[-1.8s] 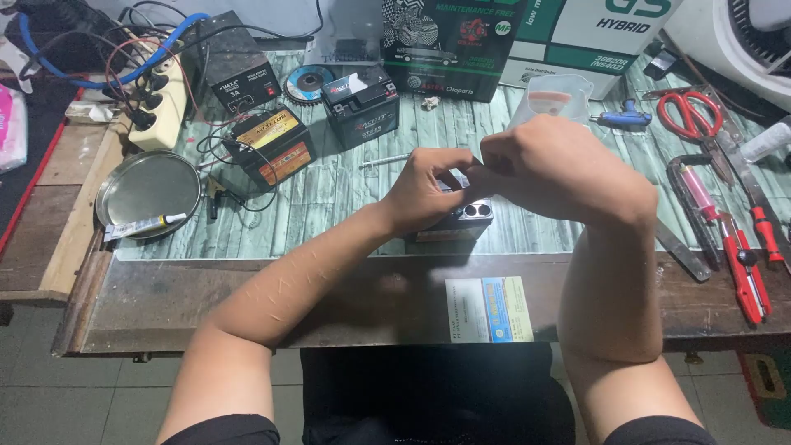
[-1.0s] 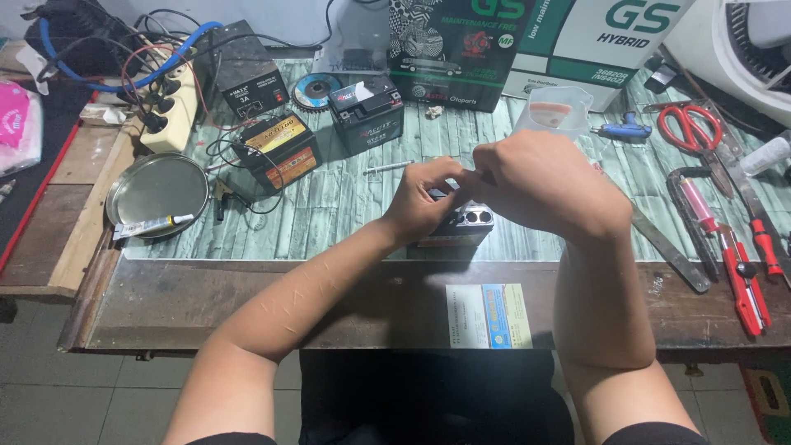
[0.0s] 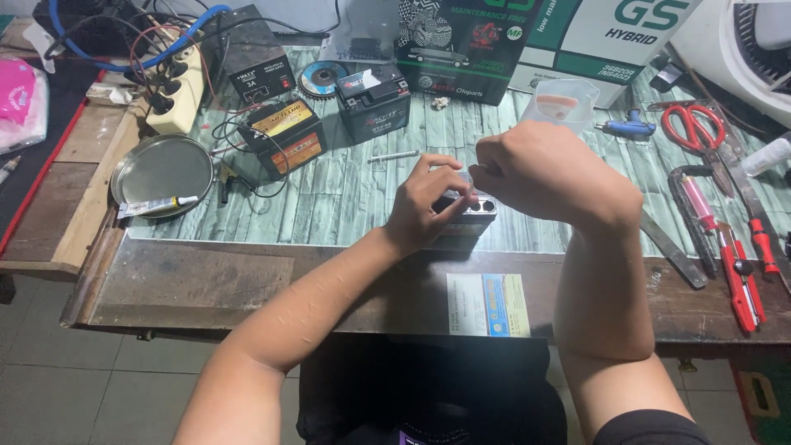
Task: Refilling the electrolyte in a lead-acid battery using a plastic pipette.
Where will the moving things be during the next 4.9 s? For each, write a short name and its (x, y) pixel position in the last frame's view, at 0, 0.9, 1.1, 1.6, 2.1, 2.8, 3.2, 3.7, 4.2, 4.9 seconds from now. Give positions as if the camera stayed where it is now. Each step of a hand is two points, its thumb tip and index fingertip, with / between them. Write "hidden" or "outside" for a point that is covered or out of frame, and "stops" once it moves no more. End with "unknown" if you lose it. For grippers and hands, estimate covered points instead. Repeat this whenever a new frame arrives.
left hand: (479, 195)/(467, 197) (478, 196)/(470, 199) (488, 202)/(476, 149) (472, 169)/(480, 164) (472, 163)/(462, 174) (466, 171)/(477, 174) (465, 169)/(475, 173) (466, 170)/(454, 175) (477, 175)/(475, 171) (481, 183)/(485, 170)
right hand: (483, 170)/(517, 174) (491, 163)/(521, 166) (487, 162)/(514, 168) (485, 155)/(512, 174) (473, 157)/(517, 178) (465, 154)/(527, 167) (479, 150)/(528, 165) (457, 156)/(520, 166) (479, 149)/(514, 154) (487, 150)/(510, 154)

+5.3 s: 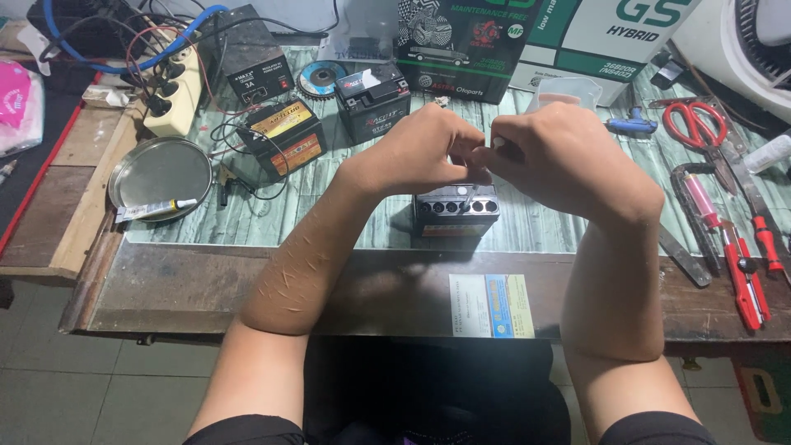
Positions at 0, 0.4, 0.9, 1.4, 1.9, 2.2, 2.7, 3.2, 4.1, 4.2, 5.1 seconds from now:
clear plastic syringe-style pipette: (478, 168) (481, 165) (480, 164) (482, 162) (484, 161) (487, 159) (488, 158) (491, 150) (501, 93) (530, 79) (620, 55)
left hand: (483, 179)/(461, 175) (484, 180)/(474, 171) (485, 182)/(474, 171) (489, 183)/(478, 170) (488, 186)/(476, 173) (488, 182)/(477, 174) (488, 181)/(477, 173) (488, 184)/(478, 162) (501, 124)/(466, 88) (504, 130)/(452, 72) (452, 74)/(427, 59)
right hand: (477, 152)/(527, 166) (476, 141)/(530, 159) (477, 137)/(532, 153) (480, 134)/(538, 150) (484, 131)/(533, 144) (480, 127)/(535, 147) (479, 129)/(534, 144) (484, 118)/(520, 128) (483, 97)/(498, 91) (533, 57)/(580, 8) (642, 20)/(669, 18)

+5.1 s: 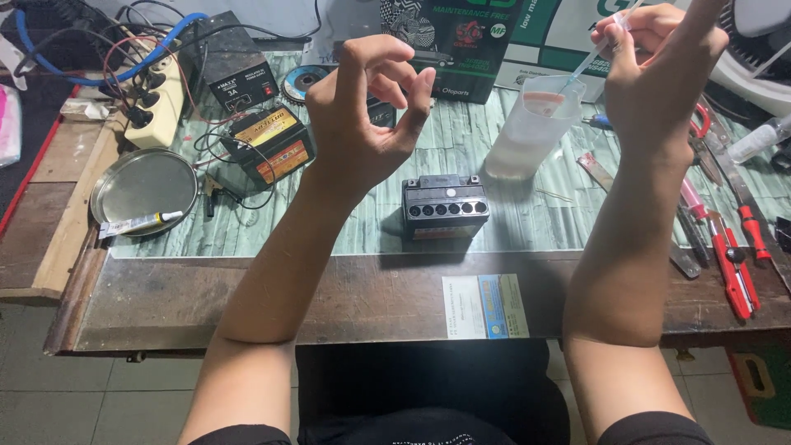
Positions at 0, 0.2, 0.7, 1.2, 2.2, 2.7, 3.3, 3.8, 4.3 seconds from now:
clear plastic syringe-style pipette: (598, 49) (598, 50) (600, 49) (604, 48) (473, 156) (471, 156) (474, 171) (469, 177) (461, 181)
left hand: (430, 73)/(404, 59) (429, 73)/(406, 67) (423, 69)/(409, 76) (422, 68)/(407, 74) (440, 85)/(419, 94) (446, 128)/(427, 113) (458, 157)/(446, 129) (471, 183)/(455, 172) (448, 174)/(447, 174)
right hand: (619, 13)/(645, 11) (618, 14)/outside (614, 10)/outside (620, 8)/(621, 4) (464, 160)/(478, 135) (468, 157)/(480, 131) (469, 189)/(471, 154) (474, 174)/(473, 181) (458, 170)/(499, 185)

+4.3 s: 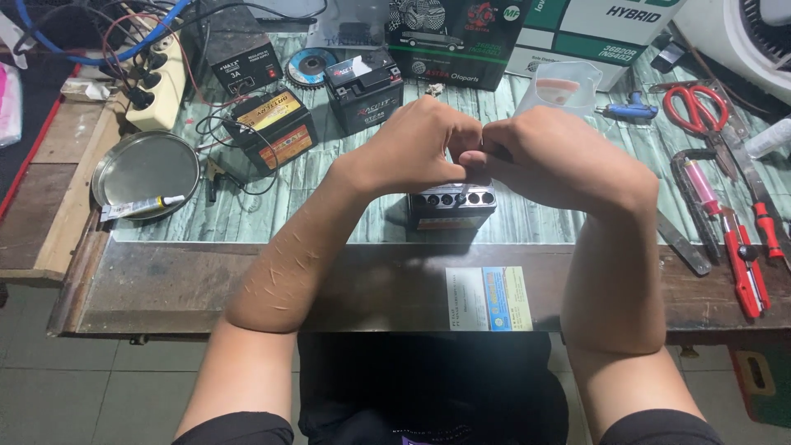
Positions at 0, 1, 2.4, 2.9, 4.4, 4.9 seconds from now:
left hand: (457, 165)/(457, 165) (495, 158)/(474, 160) (495, 163)/(489, 145) (498, 174)/(481, 156) (478, 176)/(473, 167) (478, 170)/(466, 165)
right hand: (468, 160)/(510, 177) (476, 162)/(514, 171) (473, 152)/(503, 158) (479, 147)/(502, 152) (474, 140)/(522, 152) (471, 141)/(526, 152)

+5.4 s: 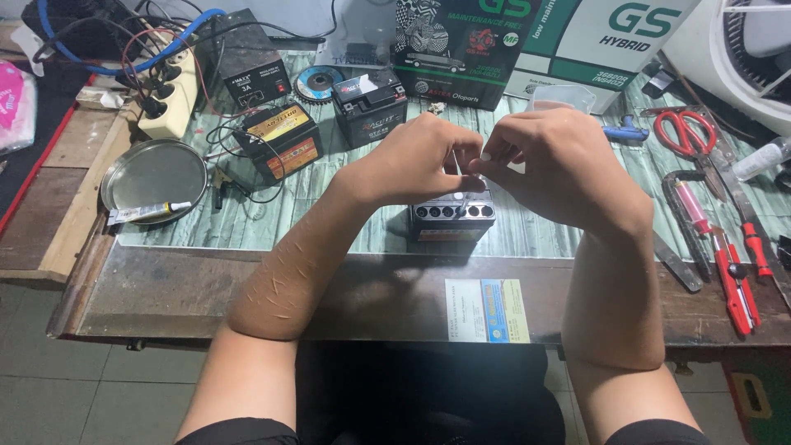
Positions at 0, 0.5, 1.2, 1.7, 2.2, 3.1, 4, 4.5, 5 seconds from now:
clear plastic syringe-style pipette: (473, 180) (475, 179) (474, 178) (477, 171) (479, 168) (484, 169) (488, 162) (509, 135) (491, 116)
left hand: (478, 189)/(466, 180) (481, 192)/(461, 177) (484, 192)/(462, 177) (482, 191)/(467, 178) (484, 192)/(471, 177) (482, 188)/(473, 180) (477, 181)/(469, 180) (487, 184)/(495, 140) (502, 150)/(483, 85)
right hand: (477, 162)/(508, 164) (475, 163)/(508, 163) (479, 161)/(508, 161) (479, 149)/(506, 153) (477, 148)/(503, 148) (480, 146)/(512, 146) (486, 138)/(515, 145) (515, 94)/(530, 94) (476, 131)/(530, 31)

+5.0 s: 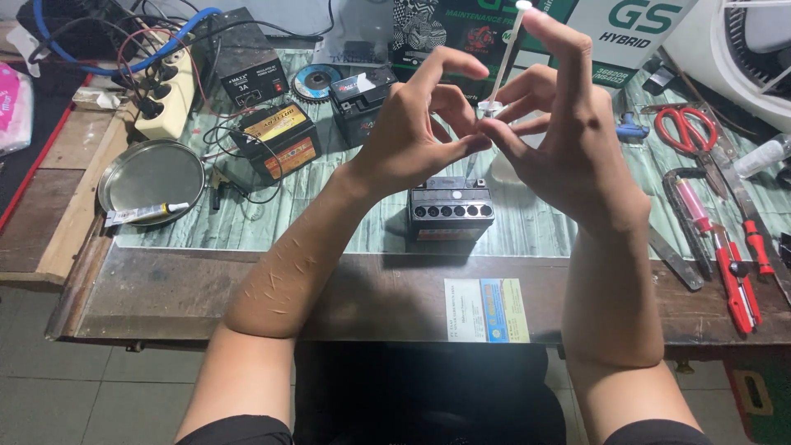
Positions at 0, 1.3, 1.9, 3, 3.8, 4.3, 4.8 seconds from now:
clear plastic syringe-style pipette: (489, 111) (620, 56) (612, 61) (507, 159) (484, 160) (481, 161) (493, 175)
left hand: (501, 146)/(481, 80) (481, 118)/(454, 45) (478, 115)/(457, 70) (462, 102)/(439, 64) (460, 101)/(438, 80) (460, 102)/(438, 84) (486, 189)/(490, 166)
right hand: (475, 127)/(529, 24) (642, 9)/outside (618, 17)/(668, 23) (497, 152)/(524, 135) (482, 150)/(498, 132) (484, 148)/(493, 134) (494, 198)/(516, 171)

